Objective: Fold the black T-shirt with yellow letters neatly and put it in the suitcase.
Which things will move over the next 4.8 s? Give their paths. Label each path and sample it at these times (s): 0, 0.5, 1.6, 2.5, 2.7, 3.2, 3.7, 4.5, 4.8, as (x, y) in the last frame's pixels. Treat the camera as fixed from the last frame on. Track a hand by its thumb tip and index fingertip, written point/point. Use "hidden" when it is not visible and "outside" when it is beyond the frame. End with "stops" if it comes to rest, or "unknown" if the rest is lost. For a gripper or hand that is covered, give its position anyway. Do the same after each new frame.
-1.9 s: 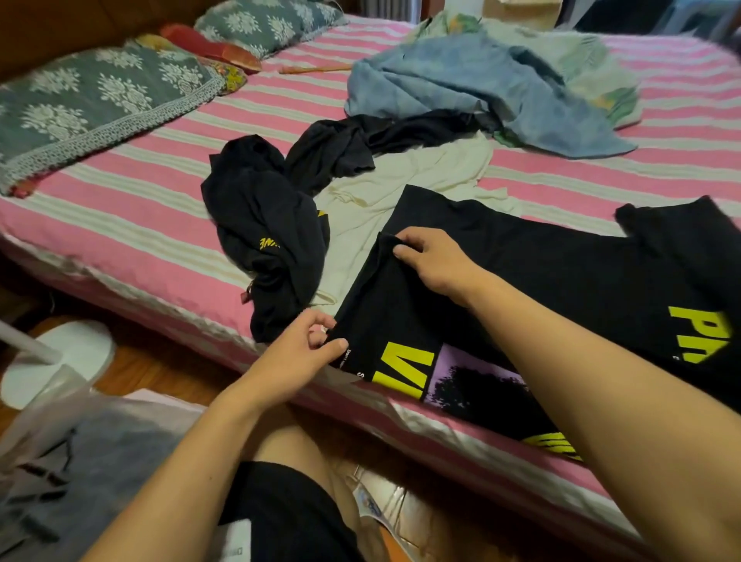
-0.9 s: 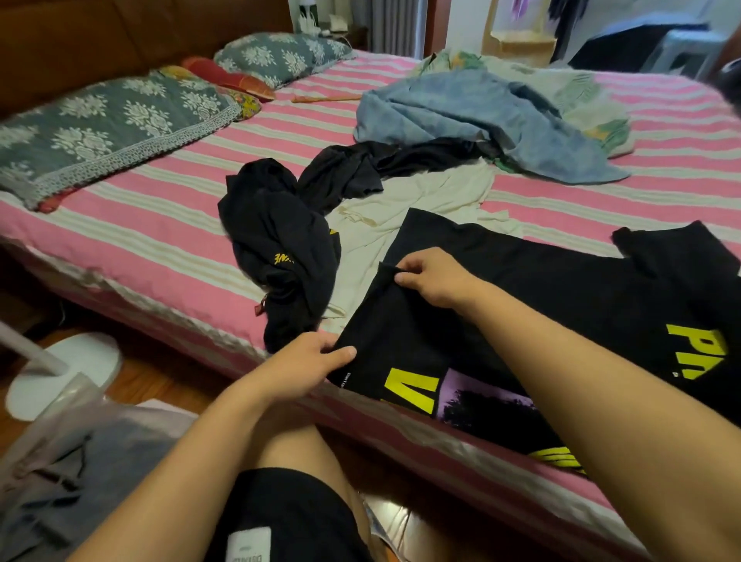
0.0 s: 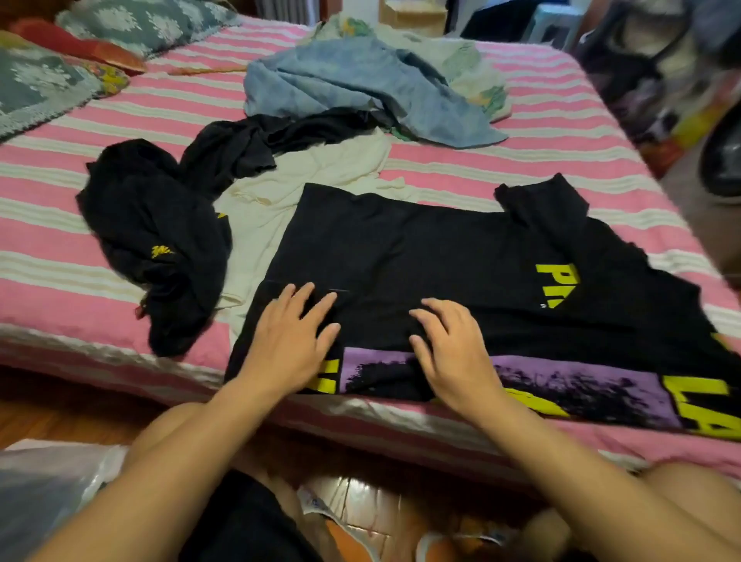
black T-shirt with yellow letters and purple print: (475, 301) (477, 305) (477, 290) (481, 287) (471, 285) (491, 301) (473, 304) (468, 285) (469, 285)
left hand: (329, 322)/(327, 295) (366, 335)/(363, 301) (555, 269)/(546, 285) (530, 322)/(542, 304) (525, 315)/(533, 310) (593, 396)/(600, 368) (556, 399)/(574, 384) (539, 339)/(537, 306) (536, 342)/(537, 312)
right hand: (415, 336)/(418, 312) (703, 463)/(660, 396) (618, 244)/(621, 249) (721, 338)/(684, 306) (693, 324)/(667, 315) (715, 367)/(729, 370) (729, 395)/(736, 381) (657, 277)/(672, 271) (683, 266)/(701, 261)

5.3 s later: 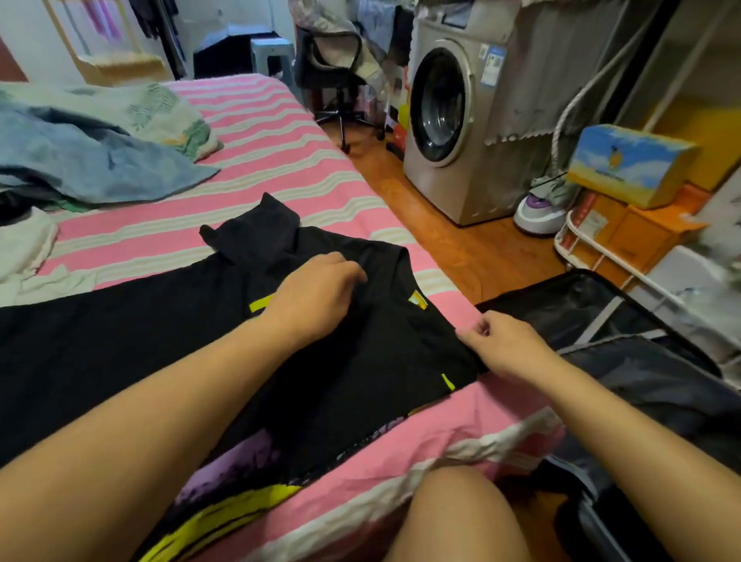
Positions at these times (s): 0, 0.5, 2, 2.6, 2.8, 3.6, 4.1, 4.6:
black T-shirt with yellow letters and purple print: (220, 348) (281, 346) (281, 355) (276, 360) (266, 362) (210, 345) (166, 372) (182, 361)
left hand: (347, 284)/(362, 278) (380, 236)/(379, 229) (392, 309)/(403, 300) (393, 308)/(393, 302) (406, 274)/(402, 272) (376, 278)/(370, 258) (325, 360)/(327, 326) (121, 314)/(120, 289)
right hand: (458, 328)/(478, 339) (471, 316)/(483, 331) (497, 347)/(471, 346) (471, 337)/(482, 341) (470, 320)/(473, 322) (455, 317)/(456, 312) (383, 307)/(381, 281) (274, 212)/(287, 195)

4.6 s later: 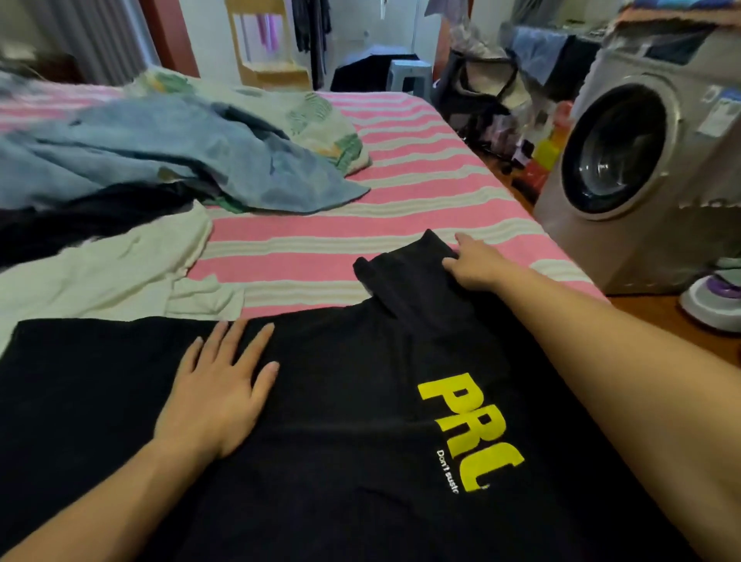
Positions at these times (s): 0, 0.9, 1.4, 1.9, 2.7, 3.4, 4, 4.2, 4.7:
black T-shirt with yellow letters and purple print: (313, 429) (357, 423) (357, 415) (358, 404) (354, 406) (352, 403) (360, 401) (358, 401) (354, 396)
left hand: (269, 362)/(267, 322) (368, 305)/(362, 314) (359, 302)/(355, 306) (352, 289)/(353, 304) (371, 293)/(362, 303) (379, 289)/(367, 295) (392, 255)/(391, 256) (377, 245)/(371, 253) (375, 256)/(367, 246)
right hand: (445, 261)/(459, 241) (519, 285)/(525, 281) (438, 244)/(419, 241) (466, 229)/(458, 233) (461, 234)/(462, 238) (463, 235)/(462, 240) (451, 230)/(458, 228) (447, 233)/(450, 236) (435, 232)/(443, 238)

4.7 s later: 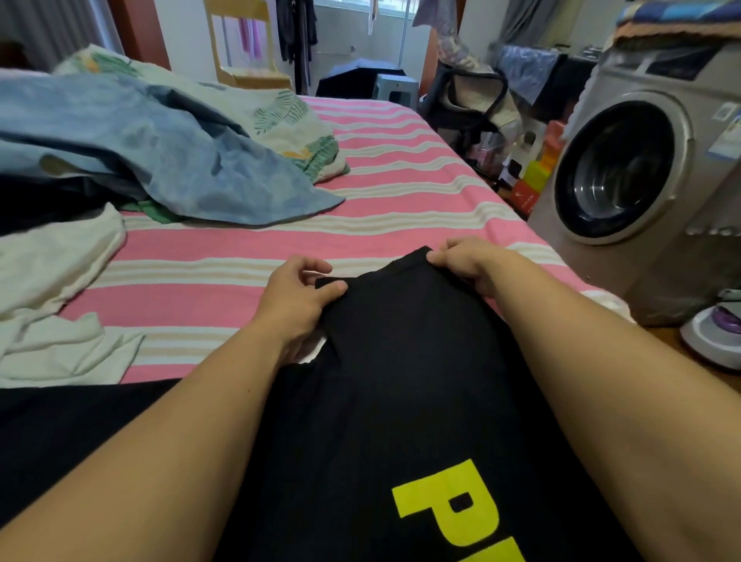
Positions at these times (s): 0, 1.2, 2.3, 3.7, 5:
black T-shirt with yellow letters and purple print: (307, 492) outside hidden hidden hidden
left hand: (344, 287)/(333, 273) outside unknown
right hand: (425, 256)/(435, 263) (521, 224)/(528, 237) unknown

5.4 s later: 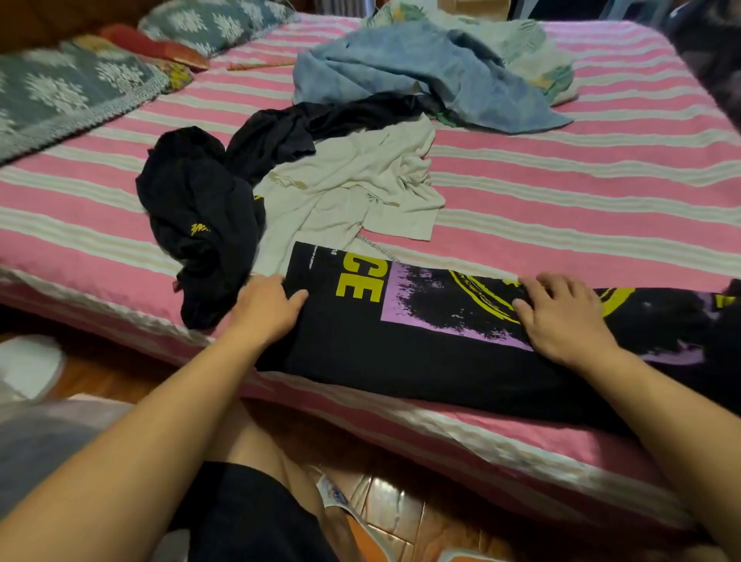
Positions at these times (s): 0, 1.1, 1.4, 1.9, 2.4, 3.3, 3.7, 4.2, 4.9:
black T-shirt with yellow letters and purple print: (509, 336) (446, 310) (419, 299) (436, 309) (447, 318) (441, 318) (448, 321) (448, 323) (460, 330)
left hand: (304, 289)/(279, 286) (237, 215)/(222, 206) (421, 309)/(424, 278) (470, 427)/(540, 413) (475, 425)/(523, 385) (512, 439)/(520, 402) (517, 458)/(533, 420) (529, 458)/(549, 403) (509, 448)/(528, 425)
right hand: (518, 298)/(525, 280) (529, 263)/(539, 249) (627, 310)/(644, 293) (684, 417)/(700, 415) (648, 445)/(665, 498) (723, 453)/(730, 430) outside (608, 444)/(585, 472) (636, 486)/(636, 528)

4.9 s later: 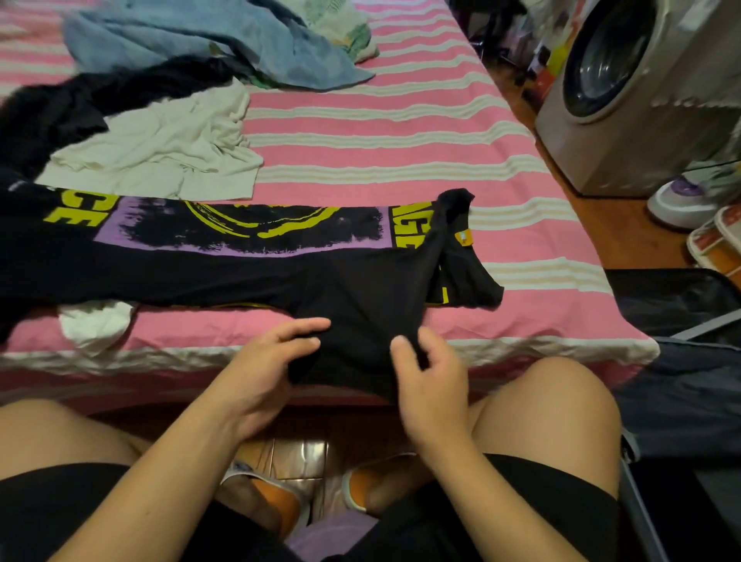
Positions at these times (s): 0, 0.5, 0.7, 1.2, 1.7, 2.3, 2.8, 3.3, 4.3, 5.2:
black T-shirt with yellow letters and purple print: (249, 257) (246, 255) (245, 256) (248, 256) (253, 252) (246, 251) (249, 251) (249, 254) (272, 257) (310, 252)
left hand: (320, 344)/(335, 322) (313, 375)/(331, 348) (314, 369)/(331, 350) (316, 419)/(341, 338) (305, 336)/(306, 294) (266, 254)/(263, 269) (284, 270)/(278, 262) (294, 231)/(281, 246) (17, 247)/outside (188, 226)/(188, 202)
right hand: (400, 334)/(404, 362) (445, 231)/(466, 218) (465, 232)/(476, 211) (462, 330)/(408, 293) (444, 315)/(405, 304) (417, 234)/(425, 254) (443, 265)/(456, 277) (405, 213)/(409, 204) (242, 252)/(260, 218) (264, 237)/(275, 212)

